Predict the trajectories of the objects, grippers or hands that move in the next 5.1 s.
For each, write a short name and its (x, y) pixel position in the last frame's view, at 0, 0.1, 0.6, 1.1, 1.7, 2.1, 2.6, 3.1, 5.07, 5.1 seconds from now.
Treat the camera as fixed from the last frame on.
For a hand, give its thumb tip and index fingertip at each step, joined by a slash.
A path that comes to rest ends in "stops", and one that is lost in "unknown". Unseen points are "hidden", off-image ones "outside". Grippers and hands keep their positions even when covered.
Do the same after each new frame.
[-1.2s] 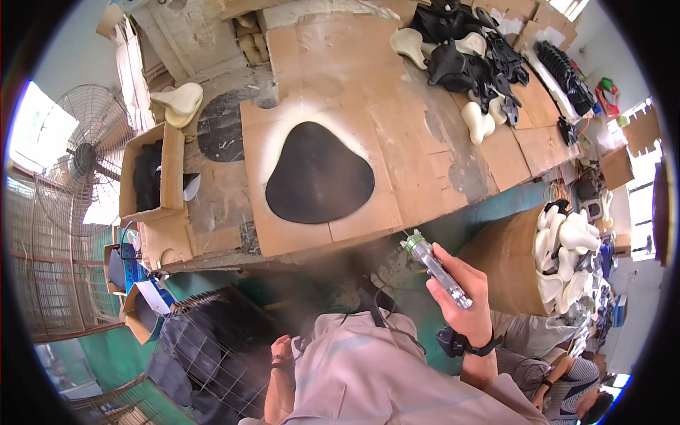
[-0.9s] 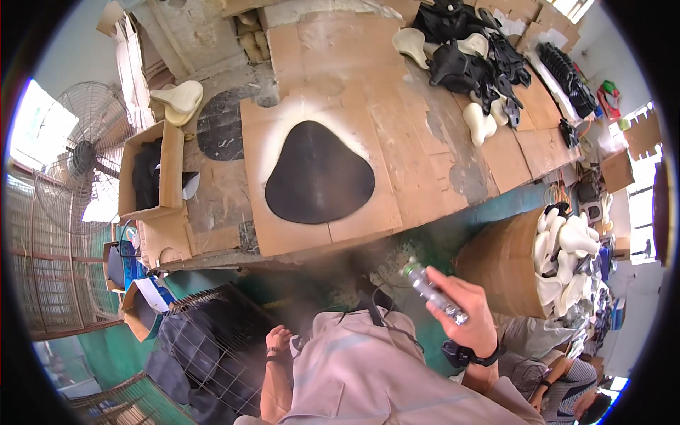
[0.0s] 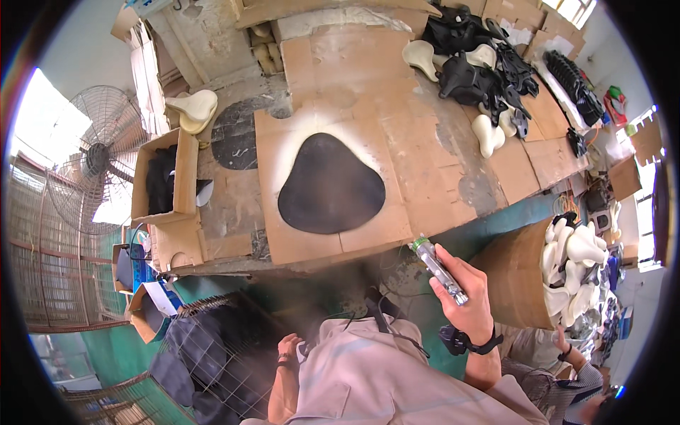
metal spray gun with green collar: (438, 271) (445, 276) (447, 310) (453, 308) (444, 302) (471, 301) (461, 277) (431, 266) (334, 353) (336, 351)
black saddle cover: (330, 188) (330, 188) (330, 188) (330, 188) (330, 188) (330, 188) (334, 185) (247, 146) outside outside
left hand: (298, 338)/(299, 335) (299, 337)/(300, 334) (293, 326)/(293, 321) (298, 335)/(301, 333) (287, 268)/(287, 264) (299, 226)/(291, 224) (302, 192)/(298, 196) (193, 187)/(194, 161) outside outside
right hand: (437, 284)/(441, 248) (446, 289)/(447, 255) (459, 321)/(452, 283) (460, 323)/(456, 287) (441, 317)/(447, 284) (468, 311)/(474, 281) (459, 285)/(463, 256) (434, 279)/(429, 247) (346, 361)/(320, 347) (349, 359)/(322, 345)

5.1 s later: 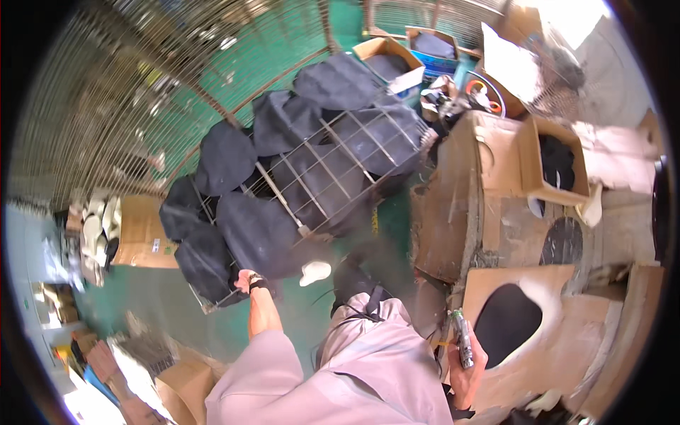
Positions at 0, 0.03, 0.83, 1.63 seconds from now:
metal spray gun with green collar: (462, 338) (464, 340) (475, 404) (478, 410)
left hand: (233, 273)/(233, 272) (230, 272)/(229, 271) (421, 230)/(424, 228) (388, 242)/(388, 241)
right hand: (455, 348)/(467, 326) (456, 349)/(468, 328) (464, 403)/(485, 404) (471, 409)/(490, 409)

